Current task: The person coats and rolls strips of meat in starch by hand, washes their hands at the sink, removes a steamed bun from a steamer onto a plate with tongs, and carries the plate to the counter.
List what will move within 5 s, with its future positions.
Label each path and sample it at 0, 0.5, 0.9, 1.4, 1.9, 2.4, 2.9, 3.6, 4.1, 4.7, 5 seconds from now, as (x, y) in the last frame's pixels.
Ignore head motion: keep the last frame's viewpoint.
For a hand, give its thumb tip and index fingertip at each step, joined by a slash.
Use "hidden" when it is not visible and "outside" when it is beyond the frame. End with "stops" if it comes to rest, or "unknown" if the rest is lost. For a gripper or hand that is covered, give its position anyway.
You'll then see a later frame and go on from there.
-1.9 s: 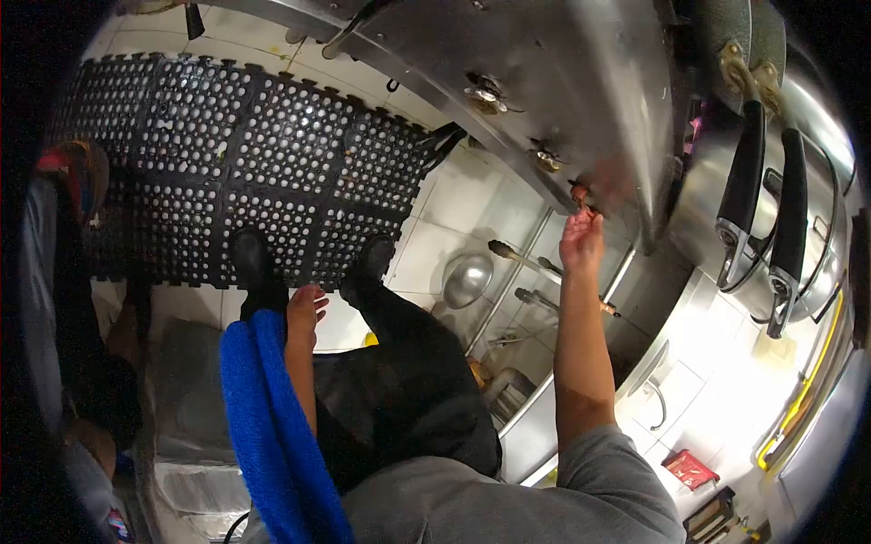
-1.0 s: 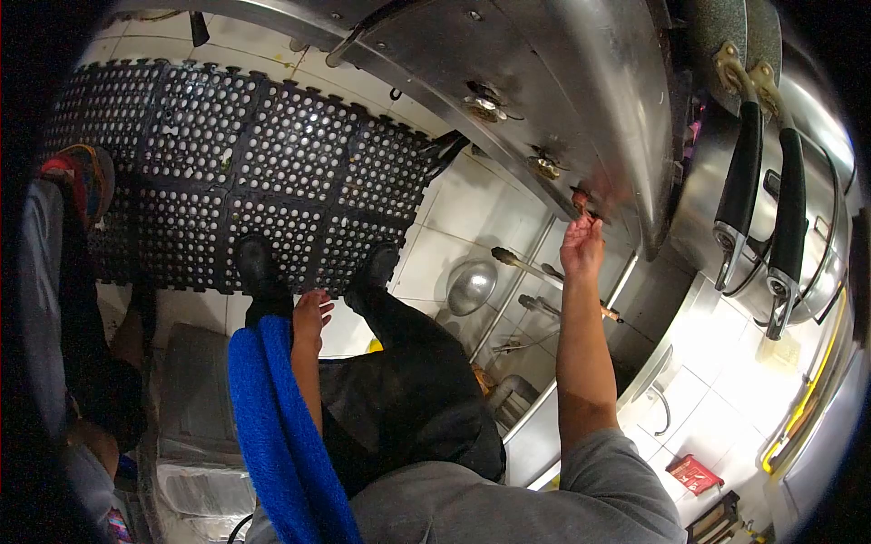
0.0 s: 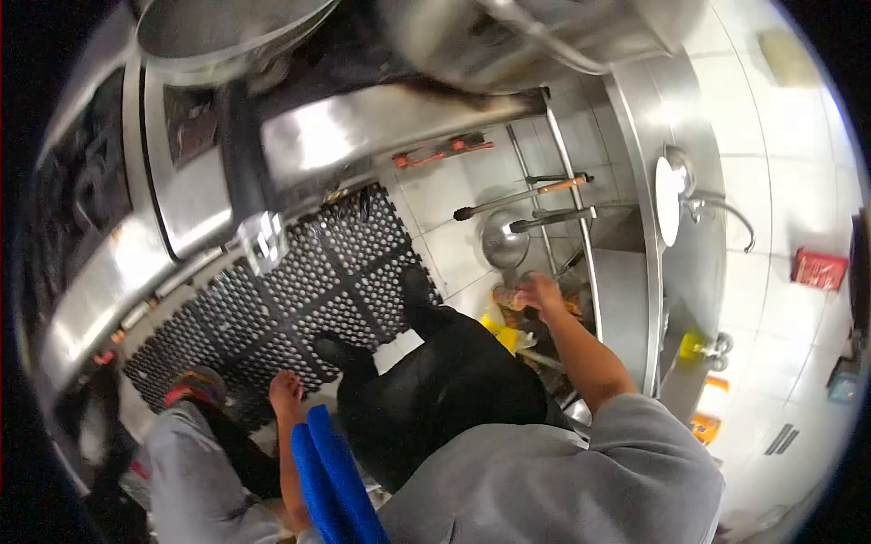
metal tongs with black grips: (553, 220) (521, 233) (562, 268) (685, 293) (723, 215) (681, 43) outside outside outside (777, 162) (747, 240)
steamed bun in bamboo basket: hidden hidden hidden hidden hidden hidden hidden outside outside (744, 94) (716, 191)
right hand: (533, 272)/(528, 276) (587, 207)/(574, 206) (630, 309)/(617, 311) (760, 314)/(728, 278) (780, 241)/(762, 229) (757, 77)/(757, 61) outside outside outside (809, 189)/(813, 184) (771, 259)/(775, 255)

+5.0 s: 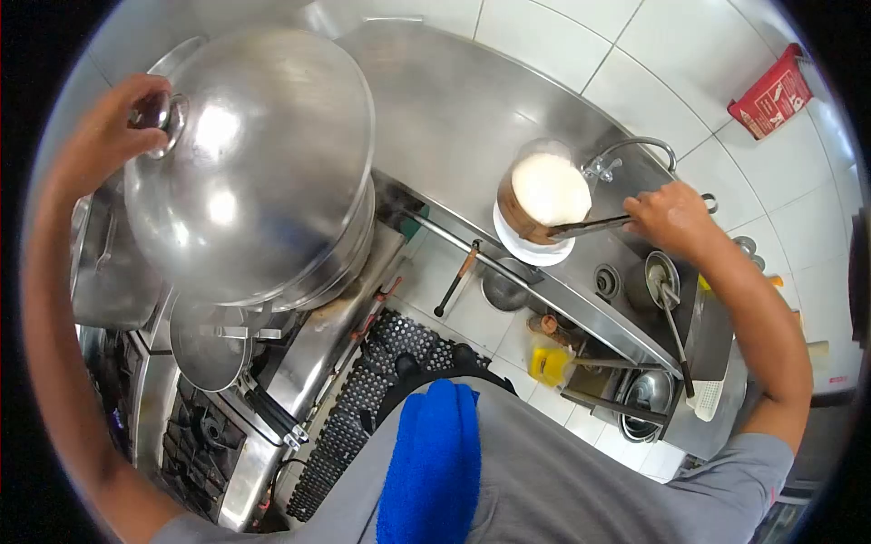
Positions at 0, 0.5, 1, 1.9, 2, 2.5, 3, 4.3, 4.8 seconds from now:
domed steel steamer lid: (250, 166) (272, 166) (263, 193) (258, 185) (258, 185) (258, 185) (258, 185) hidden hidden
metal tongs with black grips: (602, 223) (597, 258) (544, 342) (526, 287) (526, 287) (526, 287) hidden hidden hidden
steamed bun in bamboo basket: (546, 194) (544, 213) (544, 213) (544, 213) (544, 213) (539, 215) (601, 309) outside outside
round white plate: (533, 245) (533, 245) (533, 245) (533, 245) (533, 245) (526, 235) (585, 312) hidden outside
left hand: (147, 140)/(160, 90) (209, 113)/(214, 89) (210, 128)/(216, 108) (468, 180)/(469, 158) (483, 213)/(483, 204) (503, 227)/(496, 214) (580, 284)/(581, 268) outside outside
right hand: (633, 230)/(643, 214) (633, 286)/(654, 262) (565, 372)/(573, 376) (532, 298)/(515, 307) (543, 299)/(533, 302) (572, 223)/(565, 218) (617, 343)/(612, 331) outside outside

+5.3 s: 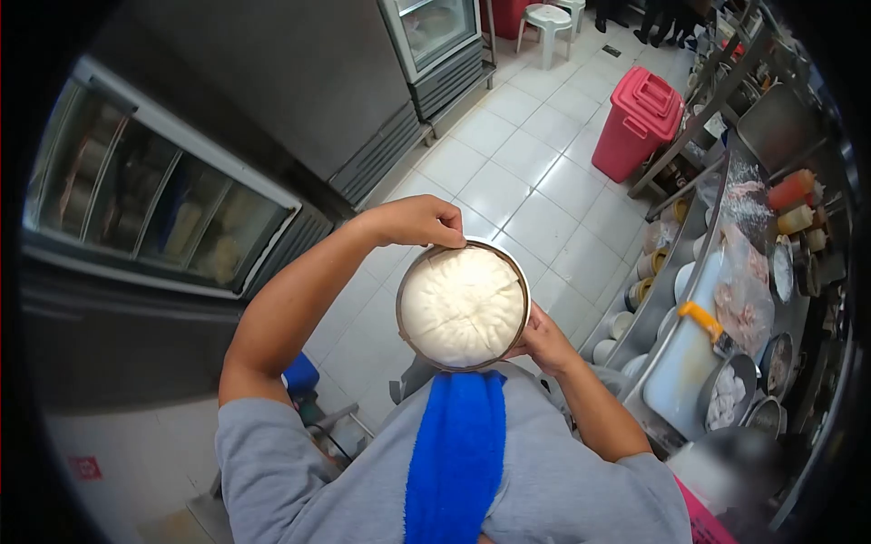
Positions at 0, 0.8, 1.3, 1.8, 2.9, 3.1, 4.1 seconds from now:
steamed bun in bamboo basket: (463, 306) (527, 65) (589, 26) (619, 7) outside outside outside
round white plate: (467, 299) (537, 15) outside outside outside outside outside
left hand: (463, 241)/(456, 246) (543, 29)/(538, 34) (459, 60)/(455, 66) (513, 24)/(512, 27) (557, 3)/(557, 7) outside/(568, 2) (600, 20)/(600, 23)
right hand: (509, 325)/(503, 299) (551, 85)/(551, 83) (607, 30)/(606, 30) (627, 7)/(626, 10) outside outside outside

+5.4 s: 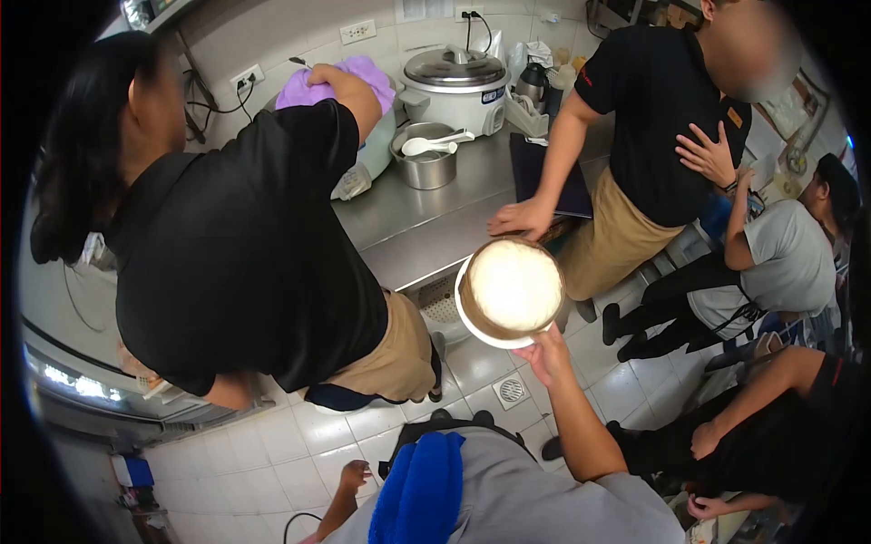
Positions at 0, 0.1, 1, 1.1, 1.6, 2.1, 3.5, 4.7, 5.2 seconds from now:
steamed bun in bamboo basket: (513, 287) (510, 267) (555, 155) (565, 155) (584, 111) (592, 97) hidden hidden hidden
round white plate: (501, 302) (497, 280) (547, 143) (557, 140) (565, 82) hidden hidden hidden hidden
left hand: (368, 471)/(368, 465) (367, 463)/(369, 462) (324, 59)/(318, 62) (322, 58)/(315, 63) (315, 83)/(309, 85) unknown
right hand: (533, 331)/(532, 309) (528, 311)/(529, 290) (554, 158)/(559, 154) (561, 153)/(567, 151) (661, 86)/(651, 60) unknown

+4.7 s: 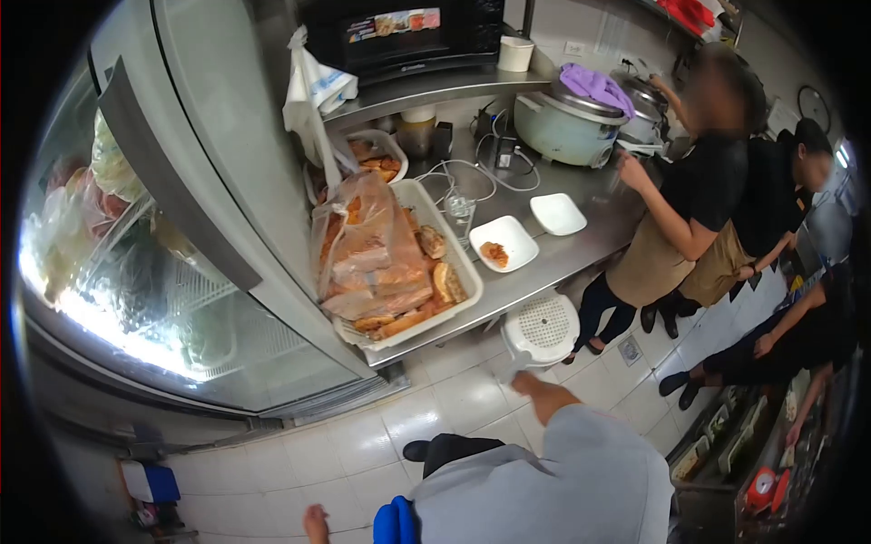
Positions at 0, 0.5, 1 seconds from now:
left hand: (317, 508)/(320, 508) outside outside
right hand: (509, 388)/(512, 388) (275, 512)/(281, 513) (261, 511)/(265, 507)

